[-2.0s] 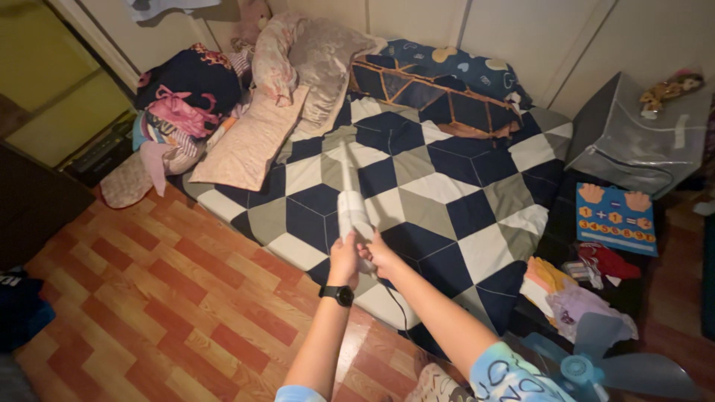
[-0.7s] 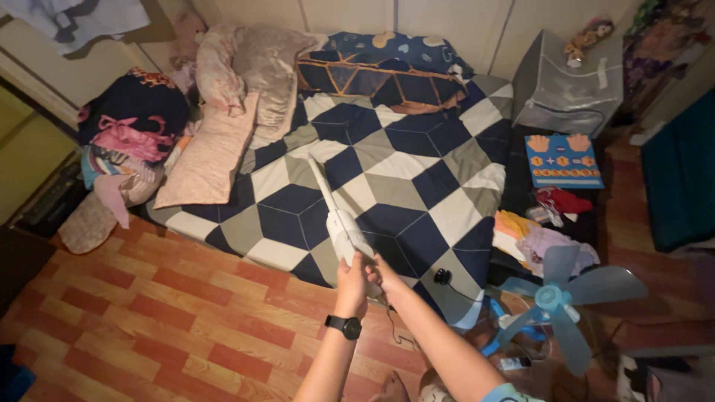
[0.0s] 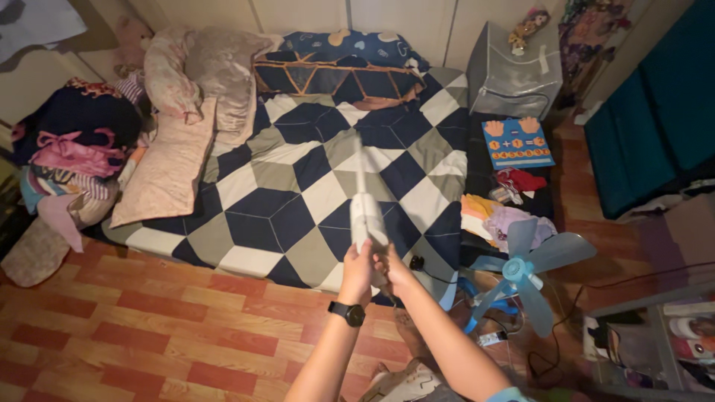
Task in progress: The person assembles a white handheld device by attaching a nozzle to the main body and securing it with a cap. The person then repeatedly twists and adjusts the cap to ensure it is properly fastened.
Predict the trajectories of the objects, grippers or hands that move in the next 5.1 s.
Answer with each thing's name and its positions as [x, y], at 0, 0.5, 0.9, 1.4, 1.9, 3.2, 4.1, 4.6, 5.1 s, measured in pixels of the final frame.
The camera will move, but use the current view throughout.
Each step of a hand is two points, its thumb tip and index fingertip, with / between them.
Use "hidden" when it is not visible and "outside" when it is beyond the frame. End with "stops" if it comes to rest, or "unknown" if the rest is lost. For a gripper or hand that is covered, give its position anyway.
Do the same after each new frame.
white handheld vacuum cleaner: [365, 216] [366, 231] [394, 236] [350, 242] [353, 245] [359, 248] [361, 252] [367, 244] [375, 252]
left hand: [368, 241]/[371, 243] [394, 257]/[392, 261] [408, 278]/[397, 263] [340, 280]/[326, 259] [355, 273]/[335, 251] [361, 254]/[347, 236] [366, 275]/[346, 254] [367, 261]/[353, 243] [380, 270]/[367, 255]
right hand: [380, 248]/[380, 244] [397, 260]/[388, 270] [402, 270]/[385, 272] [368, 243]/[367, 207] [351, 278]/[347, 233] [365, 268]/[357, 226] [361, 282]/[356, 237] [358, 270]/[351, 233] [367, 274]/[367, 239]

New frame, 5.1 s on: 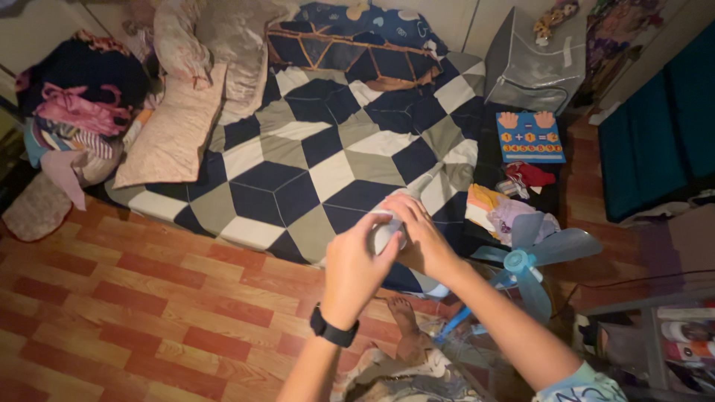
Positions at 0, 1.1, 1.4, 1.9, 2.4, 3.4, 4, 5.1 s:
white handheld vacuum cleaner: [393, 217] [393, 212] [390, 203] [380, 195] [393, 190] [371, 180] [367, 191] [404, 198]
left hand: [400, 232]/[387, 217] [399, 242]/[388, 219] [400, 237]/[393, 217] [388, 226]/[378, 207] [406, 226]/[400, 205] [389, 211]/[377, 189] [367, 212]/[352, 186] [401, 217]/[391, 194]
right hand: [381, 239]/[386, 204] [389, 244]/[390, 201] [391, 240]/[385, 202] [378, 232]/[371, 194] [388, 228]/[391, 188] [364, 220]/[366, 180] [360, 226]/[355, 182] [398, 230]/[393, 190]

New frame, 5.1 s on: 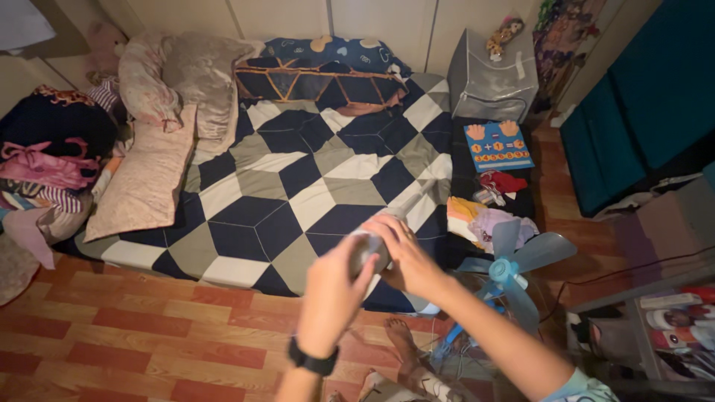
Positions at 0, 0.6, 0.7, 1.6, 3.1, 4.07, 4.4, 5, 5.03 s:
white handheld vacuum cleaner: [379, 234] [382, 250] [379, 241] [355, 236] [354, 240] [337, 244] [340, 249] [321, 246] [313, 249]
left hand: [377, 257]/[365, 235] [382, 294]/[365, 269] [374, 275]/[361, 252] [360, 256]/[343, 237] [352, 255]/[333, 241] [337, 276]/[319, 258] [340, 283]/[323, 263] [323, 279]/[306, 263] [317, 281]/[300, 264]
right hand: [378, 265]/[368, 226] [371, 293]/[371, 253] [372, 273]/[367, 240] [353, 262]/[347, 225] [362, 255]/[354, 218] [343, 263]/[339, 226] [352, 264]/[341, 231] [333, 267]/[324, 231] [325, 264]/[315, 232]

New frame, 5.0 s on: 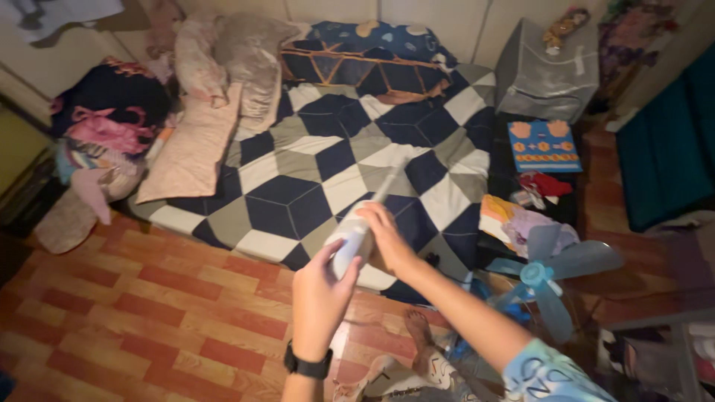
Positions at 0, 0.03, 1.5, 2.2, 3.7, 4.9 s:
white handheld vacuum cleaner: [356, 229] [348, 230] [373, 236] [410, 228] [510, 193] [514, 215]
left hand: [358, 260]/[342, 242] [352, 260]/[336, 242] [411, 282]/[388, 244] [460, 287]/[429, 232] [474, 182]/[480, 183] [480, 200]/[476, 199]
right hand: [364, 251]/[360, 215] [357, 247]/[351, 214] [411, 229]/[406, 225] [433, 259]/[437, 258] [601, 146]/[604, 158] [622, 176]/[623, 185]

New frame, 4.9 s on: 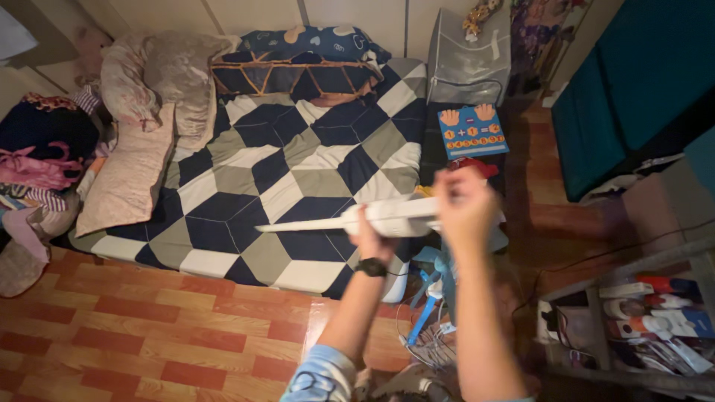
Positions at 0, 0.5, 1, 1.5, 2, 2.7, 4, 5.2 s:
white handheld vacuum cleaner: [380, 219] [365, 224] [399, 225] [422, 218] [401, 225] [447, 216] [400, 221] [476, 224]
left hand: [364, 204]/[366, 202] [345, 210]/[346, 223] [373, 208]/[395, 203] [401, 201]/[425, 196] [371, 208]/[395, 200] [420, 198]/[447, 195] [375, 203]/[393, 203] [446, 202]/[478, 200]
right hand: [440, 177]/[445, 184] [414, 201]/[420, 200] [459, 192]/[472, 187] [504, 188]/[508, 185] [455, 200]/[460, 200] [514, 197]/[525, 202] [445, 201]/[450, 204] [572, 194]/[573, 197]

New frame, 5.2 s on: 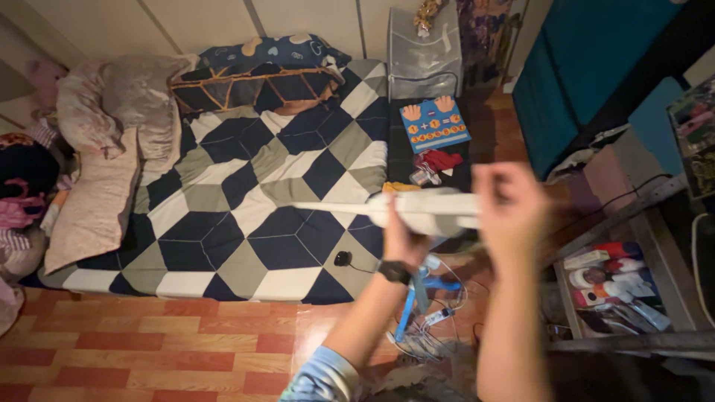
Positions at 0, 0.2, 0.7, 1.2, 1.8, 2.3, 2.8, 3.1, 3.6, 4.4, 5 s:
white handheld vacuum cleaner: [413, 211] [455, 214] [399, 204] [410, 196] [429, 222] [372, 198] [362, 199] [348, 214] [332, 213] [315, 210] [305, 231]
left hand: [390, 194]/[421, 188] [426, 196]/[453, 196] [377, 187]/[402, 186] [390, 181]/[418, 178] [403, 208]/[440, 206] [371, 197]/[393, 197] [354, 198]/[366, 195] [340, 224]/[340, 216] [315, 214]/[317, 202] [317, 243]/[299, 222] [317, 250]/[295, 233]
right hand: [481, 171]/[485, 173] [549, 167]/[551, 171] [445, 180]/[452, 183] [451, 172]/[459, 179] [465, 201]/[476, 198] [372, 219]/[383, 205] [355, 244]/[352, 222] [347, 266]/[341, 247] [325, 266]/[312, 231] [324, 241]/[310, 224] [333, 248]/[325, 210]

